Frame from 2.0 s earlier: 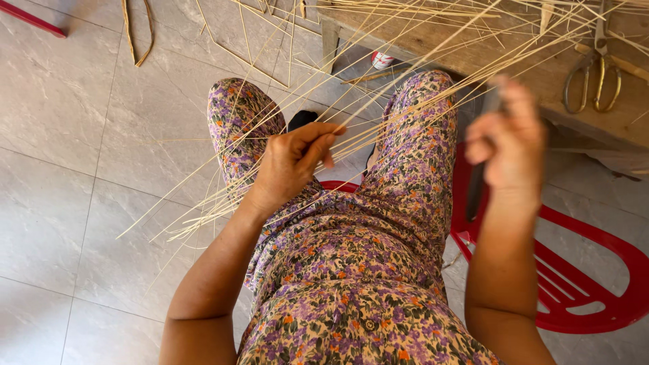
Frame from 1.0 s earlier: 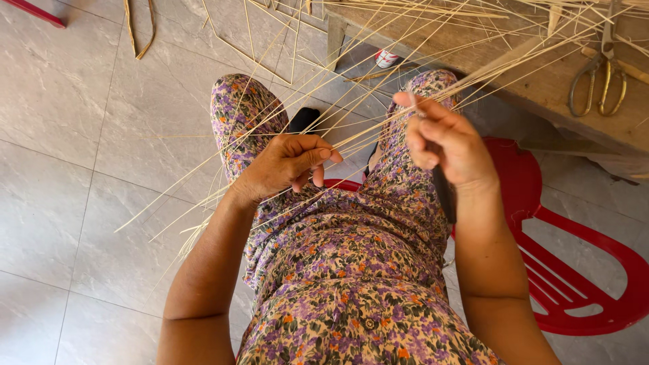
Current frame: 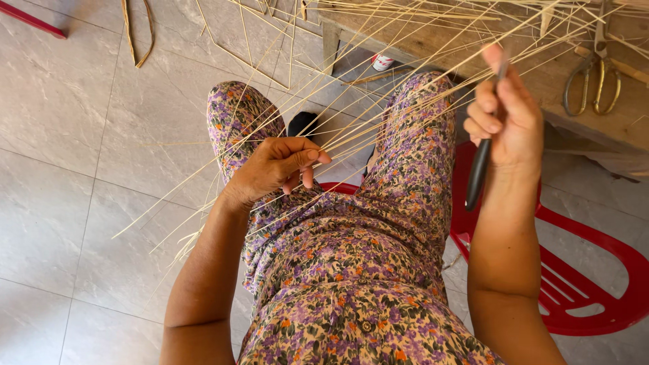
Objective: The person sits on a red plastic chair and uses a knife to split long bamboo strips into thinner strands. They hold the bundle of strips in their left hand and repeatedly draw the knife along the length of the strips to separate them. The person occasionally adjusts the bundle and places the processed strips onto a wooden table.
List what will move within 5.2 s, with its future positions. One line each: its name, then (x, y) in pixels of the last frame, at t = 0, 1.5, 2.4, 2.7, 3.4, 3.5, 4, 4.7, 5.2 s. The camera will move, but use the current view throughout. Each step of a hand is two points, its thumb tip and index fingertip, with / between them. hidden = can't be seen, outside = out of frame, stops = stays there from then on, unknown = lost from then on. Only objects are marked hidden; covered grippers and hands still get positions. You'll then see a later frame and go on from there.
black-handled knife: (487, 132) (444, 135) (435, 130) (496, 122) (447, 139) (447, 139) (459, 134) (406, 159) (395, 165)
left hand: (317, 152)/(327, 163) (307, 146)/(319, 155) (306, 146)/(318, 156) (303, 145)/(316, 156) (308, 143)/(319, 154) (308, 143)/(319, 154) (304, 144)/(315, 153) (331, 140)/(343, 147) (316, 137)/(323, 139)
right hand: (507, 82)/(489, 58) (442, 103)/(444, 57) (438, 99)/(451, 51) (524, 73)/(552, 36) (449, 105)/(448, 55) (448, 104)/(447, 56) (462, 98)/(465, 53) (394, 133)/(376, 100) (381, 134)/(364, 104)

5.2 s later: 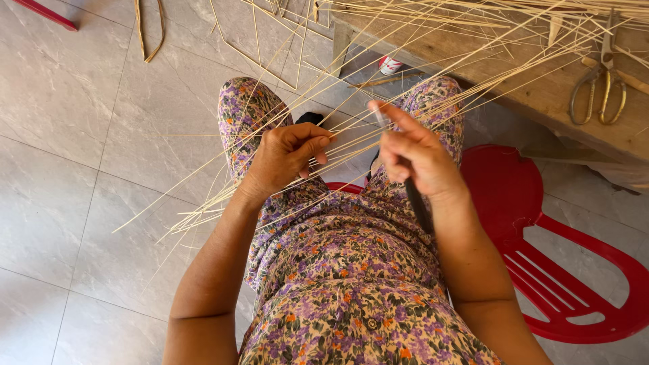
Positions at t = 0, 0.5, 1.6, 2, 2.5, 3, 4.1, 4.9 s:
black-handled knife: (403, 168) (401, 173) (418, 151) (392, 169) (411, 152) (391, 165) (413, 146) (395, 161)
left hand: (325, 137)/(331, 140) (332, 138)/(335, 139) (324, 136)/(328, 136) (331, 134)/(335, 133) (329, 132)/(334, 129) (320, 134)/(322, 132) (310, 139)/(316, 141) (299, 145)/(306, 148)
right hand: (390, 138)/(374, 107) (387, 145)/(368, 117) (410, 116)/(393, 92) (376, 139)/(360, 114) (401, 117)/(387, 90) (375, 128)/(355, 109) (407, 108)/(394, 77) (385, 119)/(367, 102)

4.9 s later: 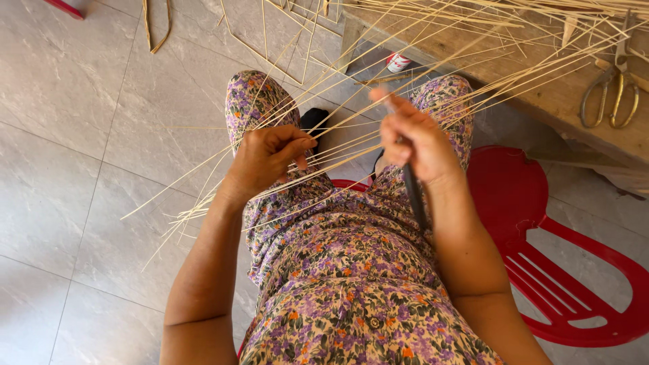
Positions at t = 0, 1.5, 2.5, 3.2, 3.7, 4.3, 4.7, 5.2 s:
black-handled knife: (405, 159) (472, 152) (455, 150) (494, 131) (451, 152) (449, 155) (419, 166) (512, 121)
bundle of thin bamboo strips: (363, 137) (370, 128) (367, 126) stops
left hand: (307, 140)/(313, 144) (340, 154)/(345, 151) (345, 139)/(350, 131) (334, 135)/(339, 130) (344, 142)/(349, 148) (362, 134)/(370, 135) (348, 135)/(353, 135) (331, 138)/(338, 138)
right hand: (395, 116)/(378, 97) (475, 113)/(461, 87) (446, 113)/(431, 82) (514, 84)/(496, 56) (449, 112)/(428, 88) (448, 113)/(431, 85) (410, 130)/(395, 102) (532, 71)/(513, 52)

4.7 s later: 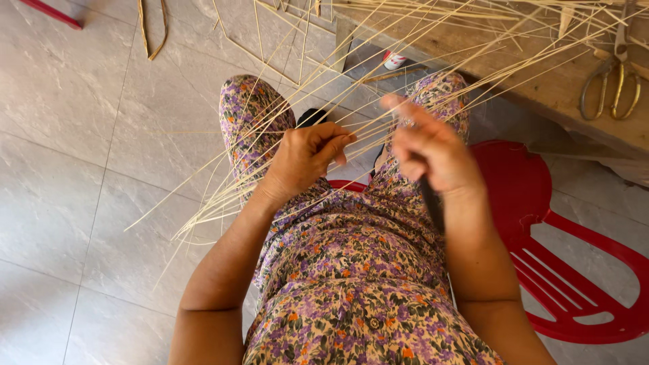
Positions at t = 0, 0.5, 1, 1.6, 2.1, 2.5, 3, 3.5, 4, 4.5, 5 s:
black-handled knife: (418, 167) (511, 120) (404, 167) (416, 161) (396, 168) (458, 135) (413, 147) (416, 155) (470, 146) (470, 161) (470, 167)
bundle of thin bamboo strips: (363, 130) (362, 127) (362, 129) (357, 126) (356, 127) (360, 126) (359, 125) (361, 127) (361, 126) (362, 115) (365, 119)
left hand: (346, 138)/(351, 138) (329, 141)/(336, 141) (343, 143)/(349, 152) (350, 139)/(359, 142) (339, 141)/(342, 141) (325, 137)/(331, 141) (324, 141)/(333, 147) (323, 141)/(330, 149) (305, 122)/(302, 114) (370, 143)/(368, 130) (361, 128)/(360, 125)
right hand: (407, 132)/(393, 104) (529, 70)/(510, 51) (390, 134)/(369, 113) (405, 129)/(388, 106) (386, 138)/(371, 115) (474, 85)/(460, 59) (404, 110)/(384, 93) (406, 120)/(389, 95) (486, 105)/(476, 82) (487, 126)/(474, 105) (481, 133)/(467, 110)

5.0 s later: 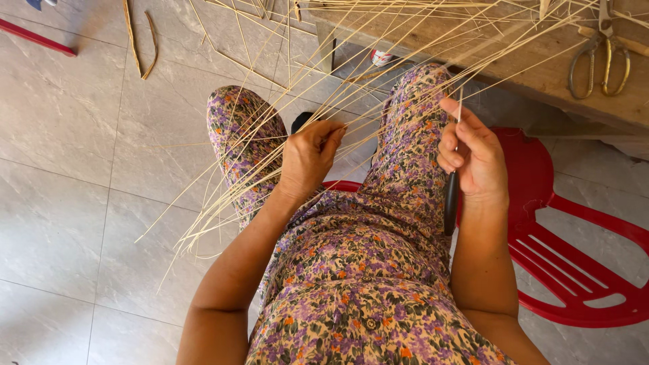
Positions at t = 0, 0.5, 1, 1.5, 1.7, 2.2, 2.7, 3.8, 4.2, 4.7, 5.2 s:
black-handled knife: (454, 159) (423, 161) (494, 118) (547, 99) (435, 143) (427, 142) (433, 123) (386, 160) (449, 139) (448, 154) (454, 157)
bundle of thin bamboo strips: (345, 122) (343, 128) (338, 125) (330, 121) (318, 122) (325, 124) (334, 122) (339, 120) (335, 115) (341, 113) (341, 112)
left hand: (342, 131)/(340, 128) (343, 149)/(345, 148) (303, 158)/(309, 158) (285, 152)/(294, 154) (292, 144)/(299, 146) (328, 135)/(328, 133) (308, 141)/(310, 140) (313, 141)/(319, 145) (299, 111)/(294, 105) (374, 140)/(369, 129) (362, 131)/(362, 127)
right hand: (461, 125)/(446, 103) (413, 123)/(397, 98) (515, 66)/(499, 50) (589, 54)/(578, 38) (430, 100)/(415, 77) (420, 105)/(404, 80) (432, 79)/(410, 61) (370, 127)/(351, 108) (456, 95)/(441, 77) (452, 114)/(439, 98) (455, 119)/(439, 103)

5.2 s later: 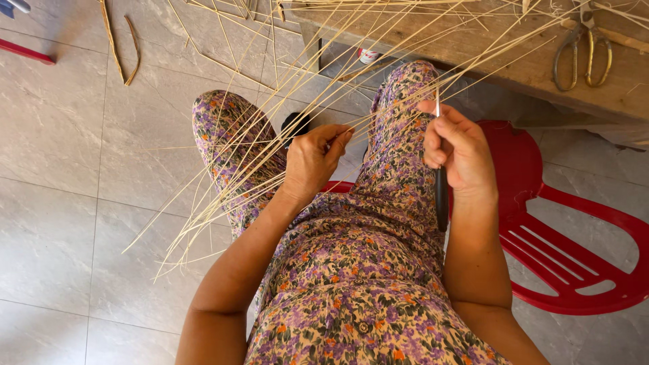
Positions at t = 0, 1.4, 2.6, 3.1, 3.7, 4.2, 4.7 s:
black-handled knife: (440, 157) (534, 118) (454, 125) (500, 130) (450, 152) (429, 167) (474, 134)
bundle of thin bamboo strips: (327, 117) (327, 129) (325, 134) (325, 110) (320, 107) (322, 108) (313, 122)
left hand: (348, 135)/(348, 130) (293, 169)/(298, 165) (308, 155)/(318, 165) (313, 100)/(317, 97) (350, 134)/(346, 133) (357, 134)/(358, 130) (339, 150)/(345, 151)
right hand: (439, 120)/(423, 104) (576, 65)/(571, 48) (453, 91)/(433, 67) (536, 76)/(529, 57) (456, 112)/(444, 94) (422, 137)/(408, 108) (488, 94)/(474, 73)

